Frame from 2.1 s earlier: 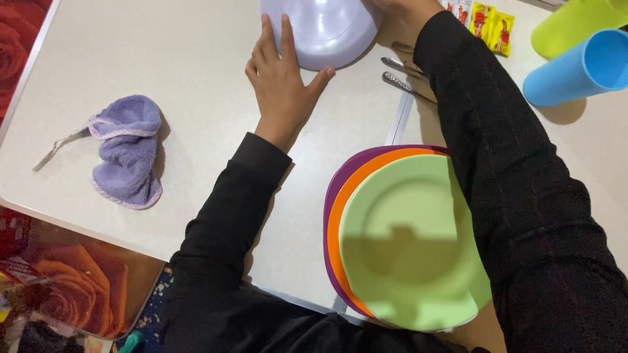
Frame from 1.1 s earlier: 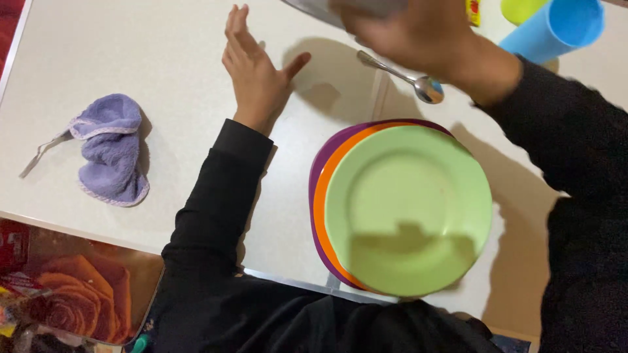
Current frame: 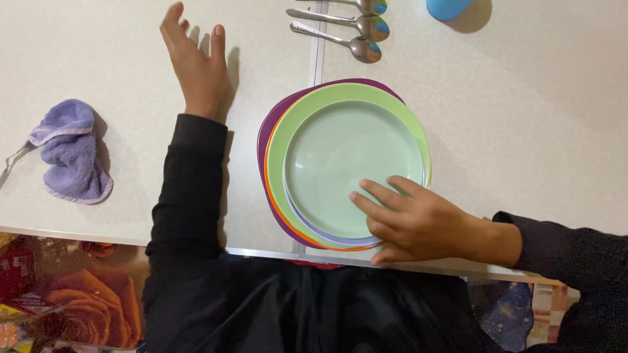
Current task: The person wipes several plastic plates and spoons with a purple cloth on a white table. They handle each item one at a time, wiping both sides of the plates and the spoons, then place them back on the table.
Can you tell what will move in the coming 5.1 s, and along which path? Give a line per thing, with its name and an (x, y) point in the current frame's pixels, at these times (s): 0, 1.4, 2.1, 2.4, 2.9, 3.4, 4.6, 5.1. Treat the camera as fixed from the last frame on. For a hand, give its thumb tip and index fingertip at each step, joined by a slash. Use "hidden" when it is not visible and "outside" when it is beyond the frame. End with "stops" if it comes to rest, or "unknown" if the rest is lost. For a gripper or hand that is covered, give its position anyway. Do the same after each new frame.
purple cloth: (73, 152) (77, 142) (257, 101) (268, 108) (453, 17) outside (402, 9) (394, 20)
small mint green plate: (353, 172) (352, 151) (353, 152) (362, 173) stops
stack of small lavender and mint plates: (351, 176) (349, 158) (353, 158) (360, 178) stops
stack of large green, orange and purple plates: (345, 165) (346, 145) (347, 148) (356, 165) stops
metal spoon with patterned handle: (341, 41) (341, 41) (341, 41) (341, 41) (341, 41) (349, 39) (344, 43) (353, 58)
metal spoon with pointed handle: (342, 22) (342, 22) (342, 22) (342, 22) (342, 22) (345, 34) (333, 49) (346, 59)
left hand: (216, 28)/(183, 7) (145, 120)/(89, 110) (263, 119)/(261, 100) (268, 122)/(268, 102) outside (347, 25)/(361, 8) (358, 31)/(363, 47) (368, 47)/(349, 66)
right hand: (371, 264)/(380, 219) (423, 168)/(432, 123) (432, 133)/(425, 104) (446, 144)/(446, 109) (442, 6)/outside outside (378, 36)/outside (398, 22)/(399, 26)

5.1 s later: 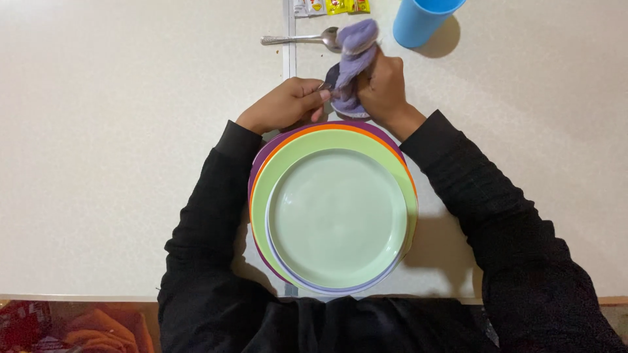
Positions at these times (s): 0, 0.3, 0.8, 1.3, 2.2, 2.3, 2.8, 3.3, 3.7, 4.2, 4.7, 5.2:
purple cloth: (353, 64) (341, 72) (358, 66) (346, 78) (346, 80) (347, 80) (344, 81) (343, 87) (347, 81) (348, 77) (344, 81) (341, 80)
metal spoon with pointed handle: (323, 87) (317, 74) (317, 77) (320, 81) (317, 76) (315, 76) (317, 78) (318, 86) (315, 80) (314, 77) (315, 78) (315, 82)
right hand: (359, 63)/(360, 66) (340, 80)/(348, 48) (370, 58)/(365, 60) (353, 63)/(356, 71) (356, 73)/(352, 71) (359, 73)/(355, 69) (345, 73)/(346, 71) (329, 92)/(340, 78) (343, 83)/(351, 69) (347, 73)/(356, 62) (345, 74)/(346, 69) (338, 79)/(340, 69)

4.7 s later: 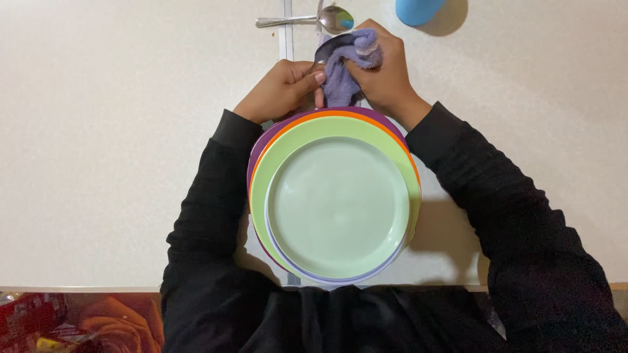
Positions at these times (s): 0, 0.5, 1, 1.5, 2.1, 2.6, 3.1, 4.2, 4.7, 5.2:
purple cloth: (347, 65) (344, 64) (342, 73) (355, 72) (409, 77) (384, 91) (375, 94) (373, 90) (374, 81) (370, 66)
metal spoon with pointed handle: (316, 63) (317, 67) (319, 68) (321, 69) (327, 54) (322, 49) stops
left hand: (325, 74)/(313, 99) (326, 79)/(314, 104) (323, 85)/(314, 103) (326, 79)/(320, 99) (317, 64)/(330, 40) (329, 84)/(324, 40) (334, 81)/(323, 42) (310, 54)/(320, 40) (299, 45)/(302, 30) (298, 36)/(298, 30)
right hand: (348, 57)/(349, 52) (340, 63)/(343, 52) (333, 68)/(337, 55) (375, 53)/(360, 43) (408, 55)/(376, 37) (379, 84)/(350, 63) (349, 80)/(358, 79) (362, 83)/(344, 54) (373, 63)/(387, 29) (376, 44)/(387, 26)

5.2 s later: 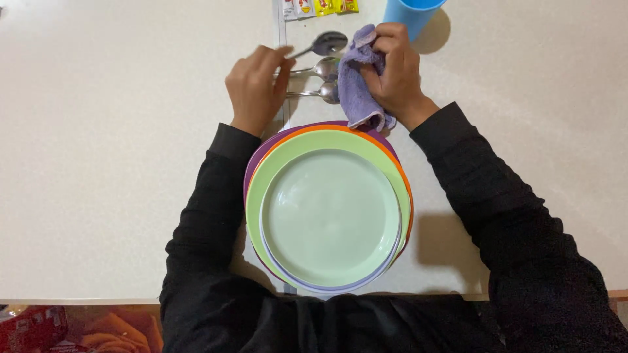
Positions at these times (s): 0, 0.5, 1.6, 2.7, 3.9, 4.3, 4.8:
purple cloth: (359, 82) (351, 94) (350, 90) (350, 90) (350, 87) (353, 96) (350, 91)
metal spoon: (304, 52) (314, 73) (312, 66) (308, 65) (307, 62) (293, 34) (309, 50)
left hand: (290, 57)/(290, 51) (309, 73)/(308, 77) (303, 74)/(294, 78) (296, 71)/(289, 75) (289, 59)/(281, 71) (267, 41)/(274, 36) (288, 49)/(294, 48)
right hand: (363, 62)/(373, 46) (338, 69)/(366, 69) (358, 62)/(359, 53) (356, 61)/(367, 57) (365, 65)/(366, 56) (367, 80)/(364, 73) (365, 80)/(344, 44)

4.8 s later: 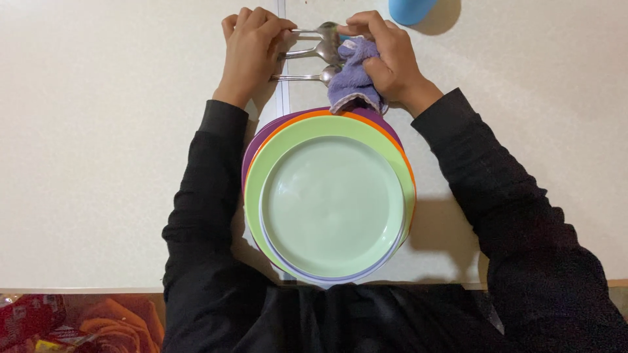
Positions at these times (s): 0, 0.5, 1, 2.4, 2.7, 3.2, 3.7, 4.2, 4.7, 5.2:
purple cloth: (353, 76) (358, 72) (389, 88) (519, 141) (418, 119) (402, 95) (319, 96) (316, 92) (397, 116) (525, 42)
small mint green plate: (332, 206) (332, 206) (332, 206) (324, 171) (325, 168) (313, 187) (332, 159) (265, 83) (344, 192) (337, 105)
left hand: (287, 30)/(294, 29) (290, 27)/(294, 22) (236, 28)/(231, 31) (299, 210)/(297, 184) (284, 173)/(299, 172) (229, 282)/(240, 264) (302, 200)/(302, 188) (87, 189)/(158, 215) (326, 255)/(317, 243) (113, 197)/(168, 188)
right hand: (369, 65)/(348, 25) (374, 59)/(356, 21) (423, 80)/(416, 51) (567, 199)/outside (353, 262)/(334, 180) (463, 84)/(379, 54) (339, 237)/(358, 117) (309, 263)/(295, 144) (394, 300)/(372, 166) (505, 111)/outside

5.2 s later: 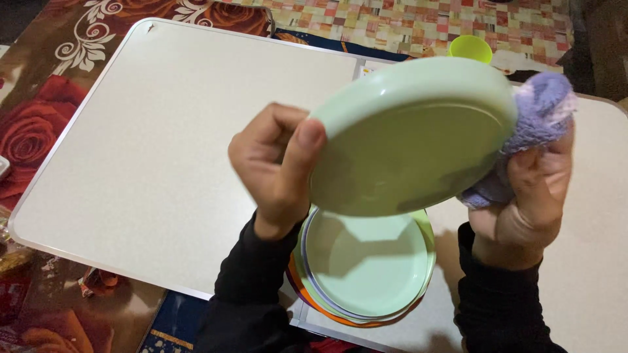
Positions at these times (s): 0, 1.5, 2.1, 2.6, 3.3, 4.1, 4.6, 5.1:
purple cloth: (530, 127) (376, 191) (411, 154) (364, 188) (406, 150) (382, 173) (532, 199) (511, 123)
small mint green plate: (410, 137) (378, 160) (383, 193) (359, 142) (384, 188) (329, 135) (413, 138) (414, 140)
left hand: (313, 121)/(315, 141) (364, 134)/(379, 72) (382, 166)/(397, 92) (332, 112)/(348, 56) (396, 155)/(414, 94) (270, 87)/(307, 47) (337, 114)/(340, 66) (363, 126)/(368, 126)
right hand: (518, 158)/(544, 95) (387, 262)/(354, 210) (398, 201)/(386, 162) (376, 240)/(360, 222) (394, 203)/(376, 175) (369, 217)/(370, 208) (497, 211)/(530, 186) (494, 143)/(516, 107)

